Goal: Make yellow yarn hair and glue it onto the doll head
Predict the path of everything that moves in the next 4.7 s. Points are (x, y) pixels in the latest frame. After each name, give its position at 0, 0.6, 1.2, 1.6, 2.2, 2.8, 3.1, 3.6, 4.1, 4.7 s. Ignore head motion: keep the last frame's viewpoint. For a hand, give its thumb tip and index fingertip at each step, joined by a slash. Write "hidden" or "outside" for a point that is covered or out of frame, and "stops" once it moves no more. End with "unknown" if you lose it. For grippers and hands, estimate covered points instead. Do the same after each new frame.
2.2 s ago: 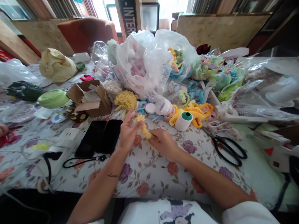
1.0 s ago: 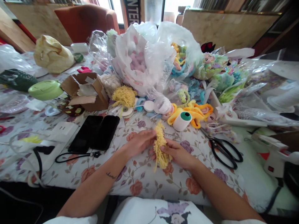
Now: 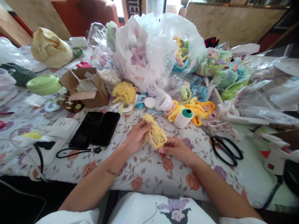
yellow yarn hair bundle: (156, 133) (152, 130) (152, 130) (153, 130) (156, 131) (154, 131) (154, 131) (153, 131) (157, 137) (160, 144)
left hand: (154, 123)/(154, 125) (155, 123)/(149, 128) (152, 121)/(151, 125) (152, 121)/(152, 124) (155, 125)/(158, 127) (154, 125)/(159, 127) (151, 122)/(159, 126) (153, 130)/(157, 127) (159, 144)/(163, 135) (160, 150)/(166, 137)
right hand: (161, 149)/(158, 147) (167, 135)/(164, 134) (162, 141)/(161, 133) (157, 139)/(156, 138) (159, 143)/(160, 146) (160, 144)/(160, 146) (161, 143)/(160, 145) (168, 147)/(169, 150) (162, 133)/(159, 130) (162, 141)/(161, 144)

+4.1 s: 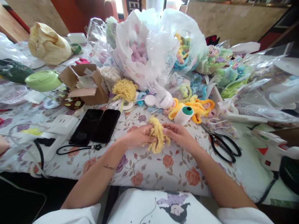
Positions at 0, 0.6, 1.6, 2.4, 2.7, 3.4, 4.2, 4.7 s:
yellow yarn hair bundle: (157, 134) (160, 140) (164, 135) (163, 131) (163, 131) (163, 133) stops
left hand: (160, 140)/(164, 132) (161, 147)/(166, 134) (156, 133)/(158, 127) (155, 132)/(158, 123) (154, 129)/(156, 122) (155, 128)/(156, 124) (158, 130)/(159, 124) (158, 133)/(159, 128)
right hand: (163, 130)/(160, 127) (162, 137)/(161, 141) (168, 131)/(166, 132) (166, 134)/(164, 129) (166, 134)/(165, 129) (166, 137)/(167, 138) (165, 132)/(159, 133) (165, 131)/(162, 134)

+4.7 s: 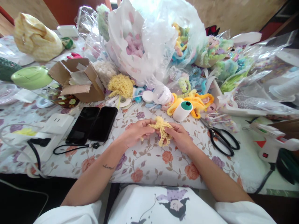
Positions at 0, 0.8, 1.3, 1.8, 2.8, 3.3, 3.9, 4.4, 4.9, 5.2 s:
yellow yarn hair bundle: (162, 129) (160, 127) (156, 124) (159, 126) (159, 127) (160, 130) (160, 126) (161, 129) (165, 124) (164, 125)
left hand: (157, 129)/(157, 124) (156, 127)/(158, 124) (155, 125)/(152, 131) (161, 132)/(164, 128) (158, 126)/(157, 127) (159, 130)/(158, 130) (160, 133)/(157, 134) (159, 130)/(158, 125) (165, 141)/(172, 140) (165, 142)/(172, 138)
right hand: (164, 128)/(160, 130) (160, 132)/(159, 132) (165, 127)/(163, 134) (164, 126)/(156, 128) (163, 135)/(166, 142) (168, 132)/(162, 137) (164, 132)/(163, 137) (165, 127)/(165, 131) (166, 124)/(162, 125) (167, 125)/(166, 128)

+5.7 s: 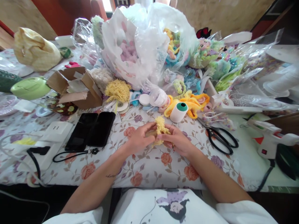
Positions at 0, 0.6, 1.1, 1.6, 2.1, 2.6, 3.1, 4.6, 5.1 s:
yellow yarn hair bundle: (161, 128) (157, 129) (154, 127) (152, 124) (153, 127) (158, 135) (155, 129) (158, 128) (156, 126)
left hand: (156, 135)/(159, 123) (154, 134)/(156, 137) (155, 129)/(155, 131) (153, 126)/(147, 132) (155, 127)/(154, 131) (160, 140)/(158, 143) (156, 133)/(154, 128) (151, 136)/(157, 135) (158, 135)/(159, 134)
right hand: (158, 136)/(157, 130) (161, 133)/(158, 127) (163, 129)/(160, 127) (158, 140)/(152, 134) (164, 135)/(160, 132) (159, 140)/(156, 141) (158, 131)/(161, 141) (154, 138)/(155, 137) (158, 135)/(156, 125)

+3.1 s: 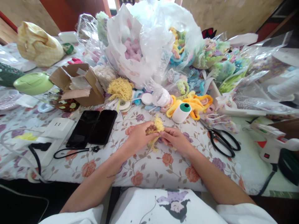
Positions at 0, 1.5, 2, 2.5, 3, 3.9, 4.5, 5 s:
yellow yarn hair bundle: (157, 129) (161, 128) (159, 126) (155, 123) (154, 122) (150, 126) (159, 133) (159, 133)
left hand: (158, 133)/(156, 128) (153, 135)/(159, 135) (160, 135)/(161, 134) (157, 127)/(155, 130) (159, 127)/(155, 130) (151, 126)/(151, 123) (162, 140)/(162, 140) (163, 138)/(161, 129)
right hand: (161, 131)/(163, 141) (157, 138)/(157, 138) (161, 135)/(158, 125) (165, 131)/(162, 128) (162, 135)/(157, 131) (162, 134)/(159, 126) (158, 137)/(155, 135) (160, 138)/(159, 142)

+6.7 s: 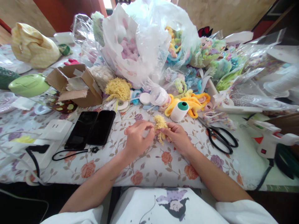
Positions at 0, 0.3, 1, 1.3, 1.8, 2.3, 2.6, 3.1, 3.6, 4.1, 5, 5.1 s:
yellow yarn hair bundle: (160, 126) (158, 127) (158, 128) (156, 126) (141, 114) (152, 122) (154, 126) (155, 125) (153, 122) (153, 122) (159, 128) (159, 128)
left hand: (152, 132)/(156, 129) (157, 134)/(162, 128) (156, 133)/(158, 134) (158, 128)/(158, 130) (137, 112)/(133, 116) (149, 120)/(148, 125) (154, 125)/(151, 132) (157, 129)/(157, 128) (156, 126)/(152, 131) (158, 127)/(155, 130) (161, 135)/(162, 131) (161, 135)/(161, 127)
right hand: (161, 128)/(158, 129) (159, 131)/(156, 132) (158, 132)/(157, 123) (158, 132)/(156, 123) (161, 137)/(158, 141) (193, 117)/(191, 119) (212, 110)/(207, 107) (162, 132)/(157, 125) (162, 140)/(153, 134) (156, 140)/(150, 138) (159, 136)/(155, 140) (159, 136)/(156, 141)

